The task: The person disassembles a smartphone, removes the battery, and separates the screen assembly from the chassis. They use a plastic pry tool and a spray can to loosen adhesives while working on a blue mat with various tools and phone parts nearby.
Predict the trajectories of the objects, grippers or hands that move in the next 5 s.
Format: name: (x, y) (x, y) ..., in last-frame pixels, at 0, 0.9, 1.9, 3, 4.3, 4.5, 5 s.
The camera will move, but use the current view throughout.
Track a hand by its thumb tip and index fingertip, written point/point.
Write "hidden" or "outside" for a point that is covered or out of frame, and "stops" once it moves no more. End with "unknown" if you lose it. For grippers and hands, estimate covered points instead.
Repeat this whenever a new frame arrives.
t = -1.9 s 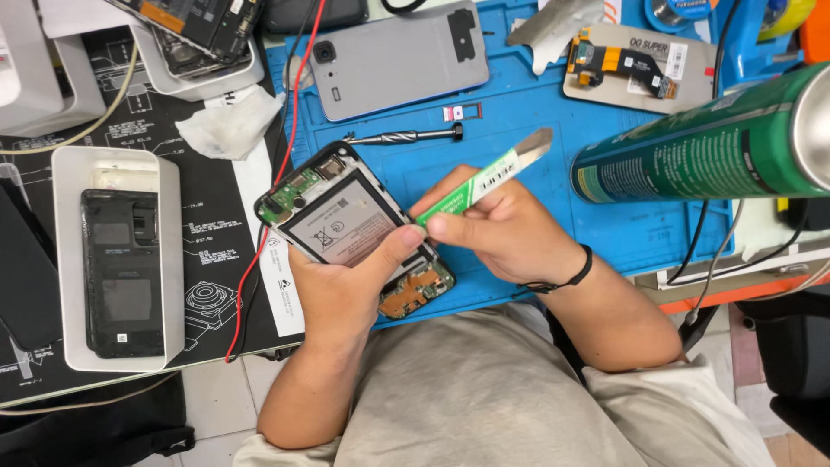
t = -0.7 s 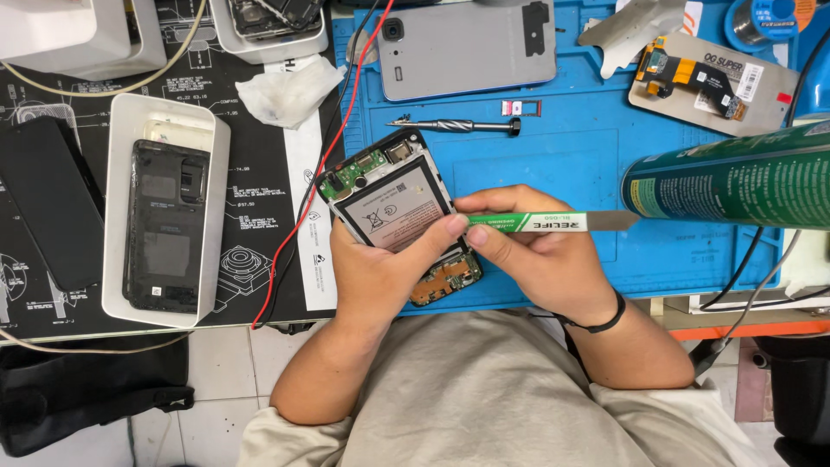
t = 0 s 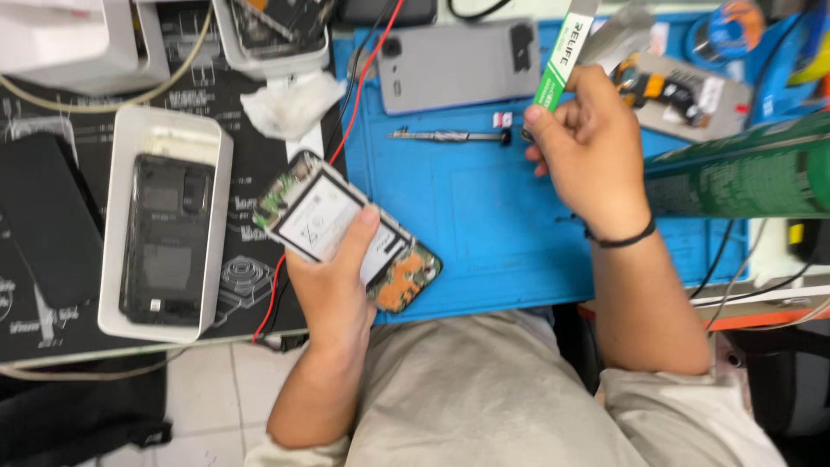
opened smartphone with exposed battery: (346, 233) (359, 246) (352, 234) (382, 233) stops
small gray opening pick: (362, 64) (362, 64) hidden (416, 185) (449, 179) (451, 180) (438, 217)
left hand: (370, 213)/(338, 195) (374, 226)/(356, 201) (337, 214)/(344, 188) (406, 224)/(393, 193) (401, 237)/(391, 207) (404, 236)/(394, 208) (428, 240)/(405, 212)
right hand: (534, 106)/(548, 84) outside (349, 81)/(356, 63) (427, 186)/(414, 167) (469, 183)/(454, 157) (468, 180)/(462, 167) (459, 215)/(467, 213)

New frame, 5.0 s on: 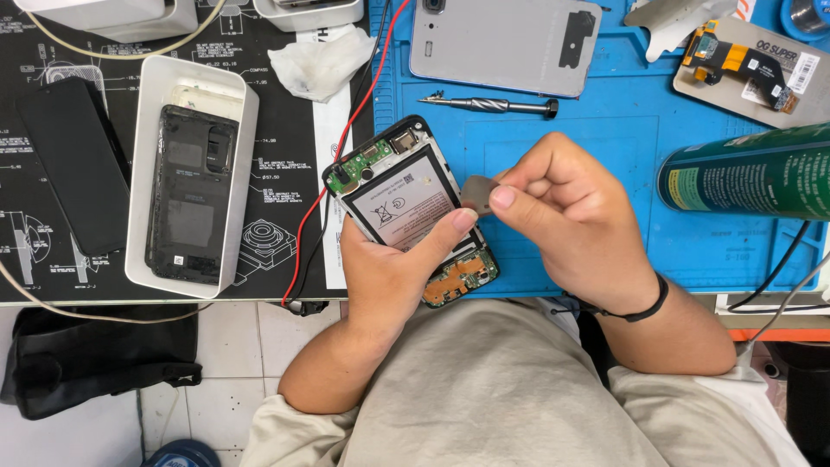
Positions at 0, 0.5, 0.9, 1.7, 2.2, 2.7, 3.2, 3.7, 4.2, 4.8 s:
opened smartphone with exposed battery: (411, 211) (418, 218) (425, 217) (424, 222) (420, 235) (422, 234) (424, 233) (420, 236) (421, 240) (417, 215)
small gray opening pick: (479, 195) (492, 196) (482, 195) (479, 200) (482, 215) (479, 210) (488, 212) (479, 211) (479, 216) (519, 207)
left hand: (465, 219)/(443, 186) (457, 219)/(443, 188) (459, 223)/(442, 187) (464, 234)/(459, 203) (472, 239)/(457, 201) (474, 240)/(463, 207) (475, 239)/(463, 203) (475, 238)/(463, 204) (473, 243)/(463, 212) (453, 208)/(439, 190)
right hand: (502, 195)/(512, 193) (509, 188)/(516, 176) (493, 187)/(514, 184) (485, 208)/(506, 202) (502, 223)/(502, 222) (484, 220)/(497, 223) (506, 222)/(511, 212) (496, 224)/(500, 219) (499, 223)/(500, 222) (527, 217)/(546, 207)

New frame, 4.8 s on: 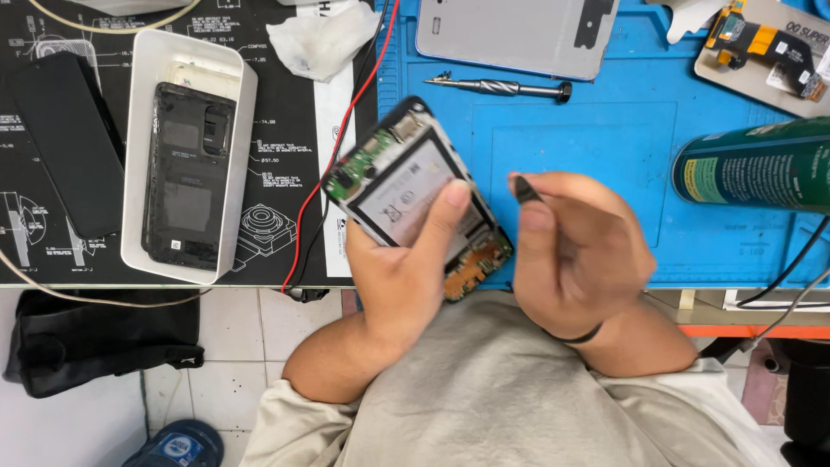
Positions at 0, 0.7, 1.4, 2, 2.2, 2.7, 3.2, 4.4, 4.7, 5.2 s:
opened smartphone with exposed battery: (418, 200) (427, 220) (431, 223) (448, 223) (458, 218) (438, 227) (431, 224) (440, 205) (439, 209) (430, 219)
small gray opening pick: (527, 192) (499, 194) (516, 198) (521, 201) (521, 198) (520, 204) (510, 201) (516, 177) (512, 180) (508, 191)
left hand: (456, 193)/(441, 173) (464, 228)/(451, 188) (471, 231)/(459, 190) (493, 239)/(488, 210) (494, 228)/(479, 201) (486, 241)/(480, 199) (479, 236)/(472, 193) (487, 216)/(476, 178) (485, 229)/(482, 190) (485, 234)/(480, 193)
right hand: (535, 203)/(555, 193) (506, 209)/(526, 193) (520, 212)/(546, 206) (521, 217)/(548, 182) (523, 213)/(554, 181) (538, 212)/(530, 196) (524, 214)/(518, 201) (523, 190)/(531, 175) (511, 185)/(519, 184) (515, 201)/(514, 193)

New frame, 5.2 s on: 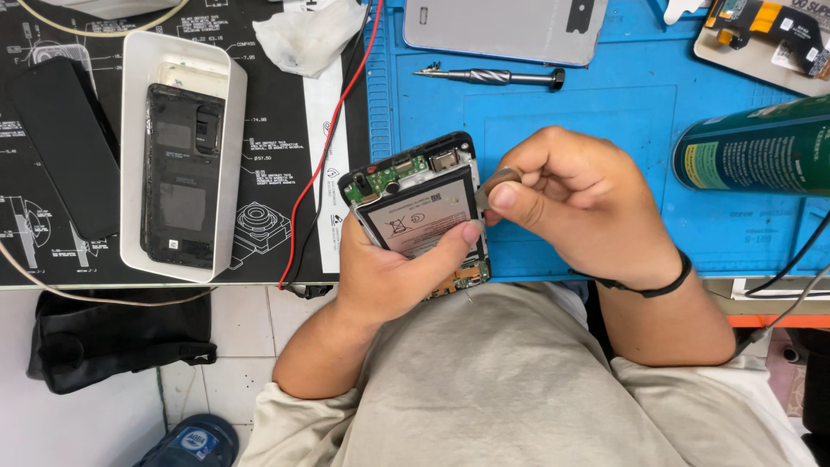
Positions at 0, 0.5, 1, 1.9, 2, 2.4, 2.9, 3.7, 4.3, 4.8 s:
opened smartphone with exposed battery: (418, 218) (395, 182) (389, 181) (386, 178) (391, 180) (395, 182) (399, 181) (406, 185) (403, 182) (393, 179)
small gray opening pick: (497, 187) (527, 150) (523, 185) (531, 184) (526, 186) (519, 183) (538, 185) (544, 179) (526, 198) (502, 196)
left hand: (474, 231)/(467, 190) (429, 174)/(408, 154) (414, 177)/(395, 145) (405, 170)/(392, 139) (411, 173)/(398, 140) (419, 175)/(410, 146) (422, 177)/(409, 145) (428, 176)/(413, 144) (433, 178)/(423, 151) (435, 183)/(414, 153)
right hand: (503, 198)/(503, 189) (538, 157)/(540, 145) (538, 185)/(537, 171) (537, 199)/(539, 173) (538, 209)/(538, 165) (528, 205)/(530, 162) (533, 209)/(553, 162) (553, 187)/(564, 169) (524, 205)/(539, 195) (506, 205)/(523, 194)

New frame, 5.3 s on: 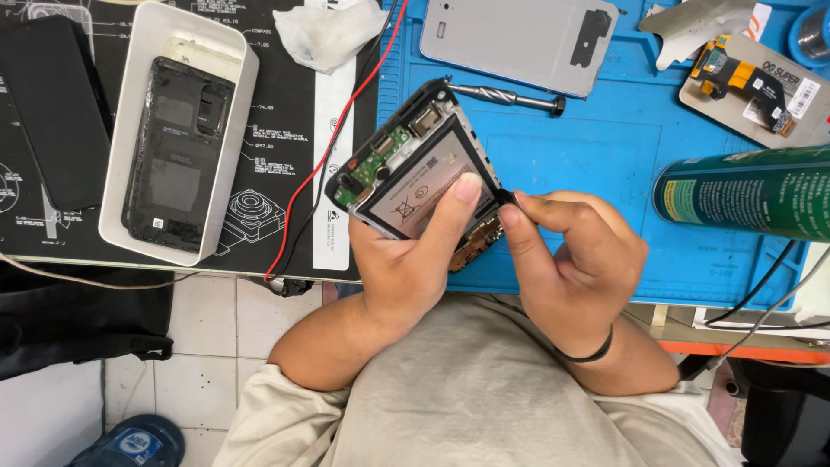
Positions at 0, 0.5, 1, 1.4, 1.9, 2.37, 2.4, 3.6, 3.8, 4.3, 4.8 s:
opened smartphone with exposed battery: (419, 179) (393, 126) (502, 207) (468, 158) (451, 164) (442, 168) (440, 167) (446, 165) (444, 170) (433, 182) (429, 185)
small gray opening pick: (506, 197) (578, 192) (579, 152) (594, 182) (545, 198) (536, 193) (533, 194) (513, 208) (497, 214) hidden hidden
left hand: (467, 186)/(456, 167) (349, 140)/(354, 93) (417, 198)/(484, 201) (481, 190)/(468, 145) (485, 204)/(470, 156) (454, 196)/(436, 154) (453, 195)/(434, 152) (477, 193)/(412, 122) (492, 219)/(430, 129) (478, 229)/(400, 116) (460, 231)/(392, 125)
right hand: (506, 211)/(526, 201) (595, 206)/(600, 202) (591, 156)/(594, 158) (600, 190)/(622, 182) (534, 196)/(561, 200) (536, 196)/(548, 196) (531, 196)/(545, 196) (515, 233)/(502, 190) (504, 240)/(496, 205) (478, 251)/(485, 222) (471, 259)/(481, 230)

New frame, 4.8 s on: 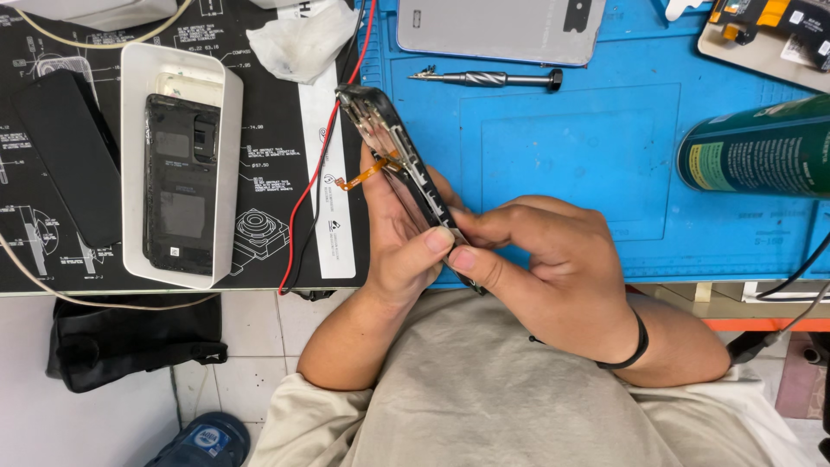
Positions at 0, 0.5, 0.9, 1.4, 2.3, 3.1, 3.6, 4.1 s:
opened smartphone with exposed battery: (410, 185) (399, 187) (395, 187) (389, 188) (448, 150) (441, 153) (433, 155) (427, 156)
left hand: (444, 232)/(375, 123) (398, 220)/(371, 109) (431, 223)/(371, 112) (418, 226)/(376, 115) (465, 180)/(423, 95) (451, 173)/(407, 94) (449, 180)/(400, 92) (449, 182)/(400, 92)
right hand: (456, 261)/(465, 229) (440, 257)/(450, 228) (439, 256)/(452, 232) (432, 261)/(448, 238) (484, 206)/(493, 167) (474, 203)/(485, 179) (473, 207)/(491, 189) (470, 208)/(482, 188)

